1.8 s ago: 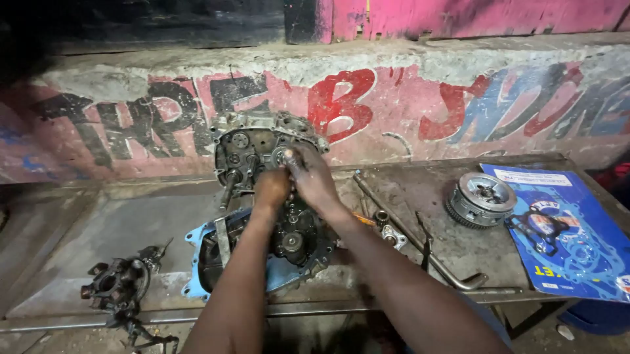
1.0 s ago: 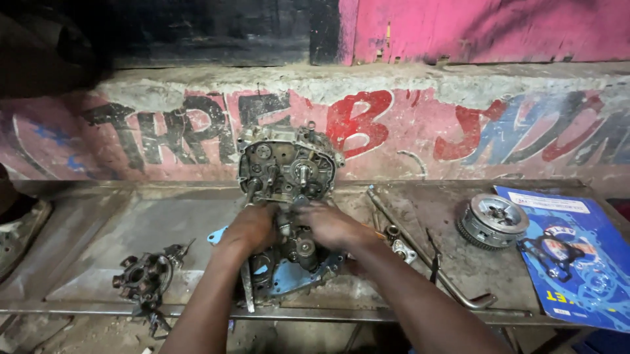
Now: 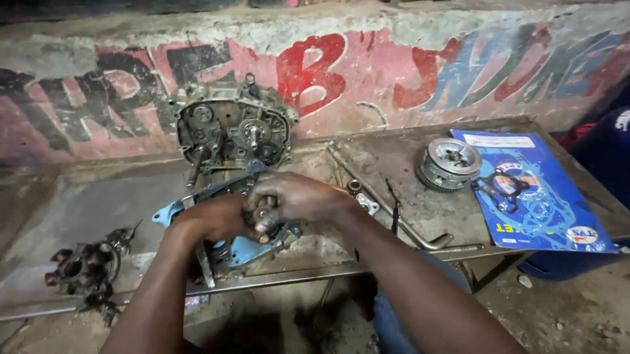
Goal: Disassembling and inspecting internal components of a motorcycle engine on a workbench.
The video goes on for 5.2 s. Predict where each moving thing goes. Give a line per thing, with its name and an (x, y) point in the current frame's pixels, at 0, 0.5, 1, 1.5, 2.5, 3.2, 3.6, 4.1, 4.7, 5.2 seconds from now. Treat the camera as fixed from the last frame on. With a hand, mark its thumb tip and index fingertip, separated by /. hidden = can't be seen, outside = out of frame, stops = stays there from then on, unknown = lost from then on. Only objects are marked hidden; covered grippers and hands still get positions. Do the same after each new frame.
long thin metal rod: (354, 251) (354, 251) (354, 251) (354, 251) (354, 251) (366, 235) (355, 217) (356, 146) (293, 177) (261, 160)
left hand: (262, 240)/(258, 232) (257, 241)/(253, 231) (271, 234)/(268, 224) (267, 235)/(268, 219) (241, 171)/(261, 145) (277, 187)/(293, 175) (281, 229)/(285, 203) (285, 226)/(290, 202) (274, 226)/(280, 201) (284, 229)/(289, 203)
right hand: (257, 230)/(250, 209) (269, 223)/(257, 207) (274, 219)/(264, 200) (277, 210)/(265, 197) (337, 165)/(336, 160) (339, 168)/(337, 174) (332, 163)/(336, 165) (349, 101)/(345, 108) (321, 92)/(309, 91) (263, 98)/(258, 97)

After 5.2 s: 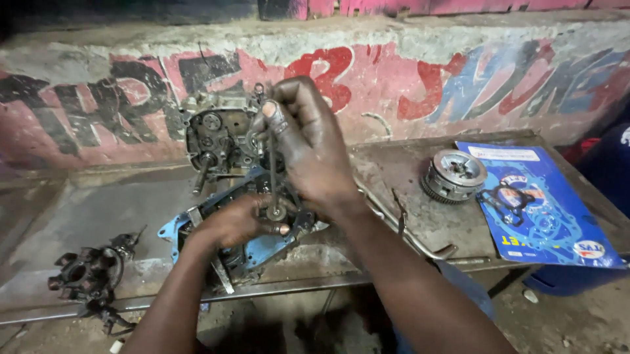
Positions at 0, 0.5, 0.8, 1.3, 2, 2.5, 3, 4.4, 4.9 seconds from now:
crankcase half with blue gasket: (238, 232) (236, 232) (236, 230) (236, 231) (236, 231) (237, 230) (238, 229) (230, 235) (224, 243)
long thin metal rod: (273, 157) (268, 151) (268, 149) (278, 147) (283, 144) (263, 150) (267, 147) (253, 194) (235, 255)
left hand: (285, 235)/(290, 209) (282, 230)/(288, 210) (286, 226)/(281, 216) (290, 231)/(293, 207) (280, 228)/(283, 211) (283, 227)/(290, 212) (292, 211)/(292, 200) (307, 195)/(305, 200) (292, 178)/(287, 210)
right hand: (269, 104)/(264, 103) (267, 115)/(255, 120) (270, 116)/(254, 121) (287, 105)/(268, 115) (294, 102)/(277, 108) (257, 119)/(254, 121) (269, 114)/(258, 125) (257, 95)/(252, 122) (244, 116)/(244, 141)

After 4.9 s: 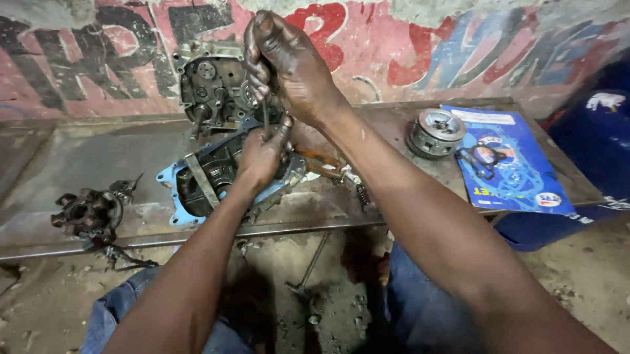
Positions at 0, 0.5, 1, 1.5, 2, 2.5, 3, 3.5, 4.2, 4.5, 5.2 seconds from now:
long thin metal rod: (265, 98) (274, 97) (279, 90) (274, 90) (266, 54) (265, 54) (262, 83) (271, 69) (257, 54) (258, 61) (253, 72)
left hand: (289, 118)/(284, 149) (285, 114)/(289, 144) (292, 115)/(292, 149) (286, 111)/(278, 145) (277, 125)/(282, 119) (278, 117)/(266, 128) (278, 130)/(276, 138) (278, 126)/(273, 128) (267, 127)/(277, 134) (280, 119)/(286, 139) (285, 115)/(286, 136)
right hand: (257, 27)/(254, 57) (273, 43)/(267, 68) (275, 50)/(271, 76) (276, 52)/(267, 75) (259, 50)/(259, 75) (247, 67)/(246, 84) (255, 80)/(254, 77) (263, 75)/(261, 89) outside/(225, 7) outside/(231, 10) outside/(234, 32)

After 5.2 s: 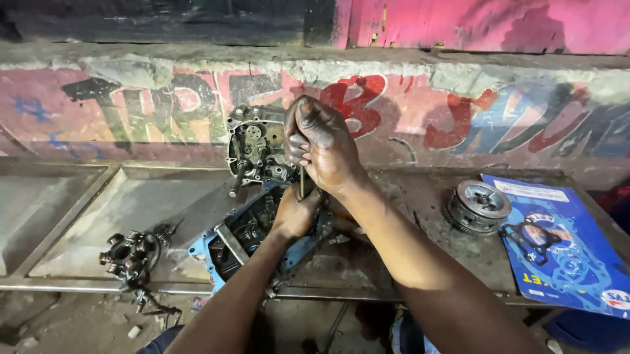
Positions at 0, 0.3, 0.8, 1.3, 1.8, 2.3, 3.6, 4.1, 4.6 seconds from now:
long thin metal rod: (301, 167) (301, 160) (304, 153) (302, 158) (262, 153) (297, 149) (294, 152) (297, 144) (294, 147)
left hand: (324, 190)/(323, 208) (321, 181)/(324, 200) (313, 189)/(315, 193) (315, 192)/(313, 184) (305, 187)/(299, 185) (313, 198)/(315, 185) (314, 208)/(297, 211) (303, 195)/(305, 193) (300, 195)/(300, 191)
right hand: (304, 101)/(289, 132) (291, 110)/(284, 116) (300, 107)/(296, 106) (292, 118)/(293, 116) (276, 150)/(278, 134) (289, 141)/(289, 142) (285, 165)/(298, 161) (286, 164)/(302, 160) (279, 159)/(284, 146)

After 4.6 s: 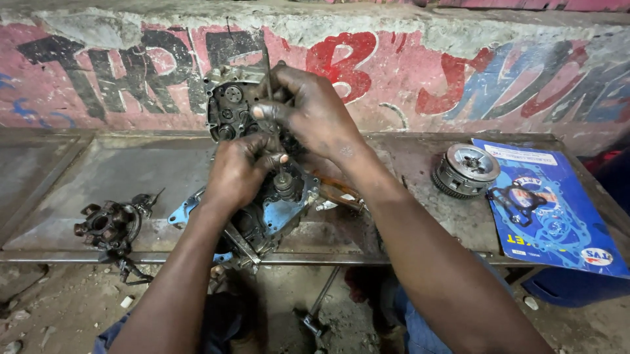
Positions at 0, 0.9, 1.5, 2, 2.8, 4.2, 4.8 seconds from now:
long thin metal rod: (272, 103) (279, 108) (272, 109) (275, 111) (273, 110) (279, 107) (290, 99)
left hand: (281, 158)/(281, 153) (294, 158)/(275, 163) (279, 159)/(286, 145) (287, 159)/(277, 154) (291, 163)/(287, 155) (242, 136)/(247, 132) (242, 86)/(235, 111)
right hand: (254, 115)/(259, 101) (261, 65)/(258, 53) (264, 64)/(247, 54) (257, 65)/(244, 41) (256, 68)/(239, 48) (264, 69)/(249, 40) (282, 52)/(272, 37)

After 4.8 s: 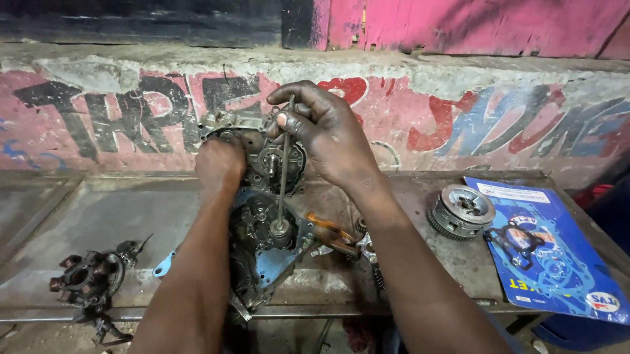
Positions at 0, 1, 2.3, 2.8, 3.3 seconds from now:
left hand: (237, 134)/(229, 158) (244, 140)/(235, 153) (238, 165)/(239, 182) (236, 159)/(245, 181) (232, 172)/(238, 170)

